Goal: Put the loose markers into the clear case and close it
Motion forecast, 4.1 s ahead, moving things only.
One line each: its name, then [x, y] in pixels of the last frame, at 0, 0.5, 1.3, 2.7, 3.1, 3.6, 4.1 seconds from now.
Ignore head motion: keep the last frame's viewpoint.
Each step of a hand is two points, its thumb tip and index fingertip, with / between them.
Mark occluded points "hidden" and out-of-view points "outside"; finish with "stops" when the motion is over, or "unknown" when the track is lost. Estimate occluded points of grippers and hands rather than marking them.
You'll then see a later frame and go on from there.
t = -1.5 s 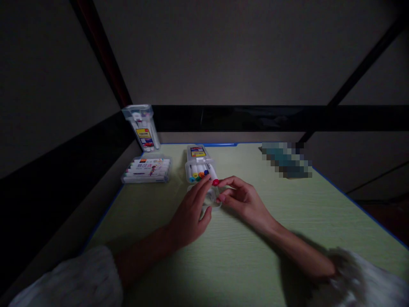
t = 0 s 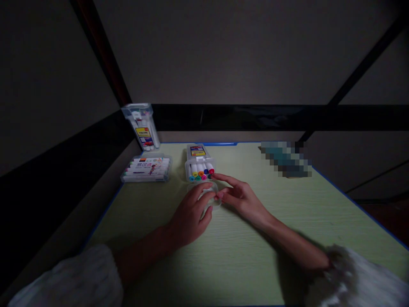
clear plastic marker case with hinged lid: [199, 165] [199, 165] [199, 165] [201, 166] [203, 167] [205, 170] [207, 173]
left hand: [209, 206]/[219, 197] [210, 208]/[221, 197] [211, 209]/[217, 208] [190, 188]/[194, 185] [197, 192]/[202, 194] [199, 189]/[202, 194] [209, 204]/[207, 194]
right hand: [216, 195]/[211, 176] [216, 195]/[209, 174] [215, 194]/[209, 173] [217, 208]/[221, 213] [223, 202]/[229, 207] [223, 195]/[231, 201] [225, 188]/[230, 194]

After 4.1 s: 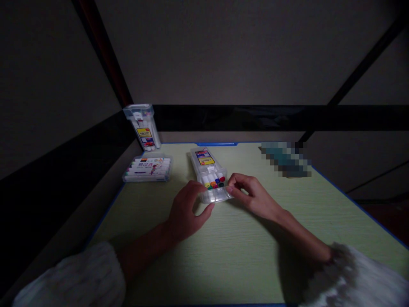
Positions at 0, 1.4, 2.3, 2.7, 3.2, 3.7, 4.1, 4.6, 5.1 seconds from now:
left hand: [210, 203]/[208, 193] [208, 197]/[207, 190] [205, 194]/[202, 180] [204, 193]/[203, 181] [203, 192]/[202, 182] [203, 194]/[203, 182] [203, 194]/[205, 177] stops
right hand: [226, 188]/[231, 193] [225, 194]/[226, 186] [225, 189]/[221, 176] [225, 189]/[223, 178] [225, 189]/[224, 181] [225, 191]/[220, 182] stops

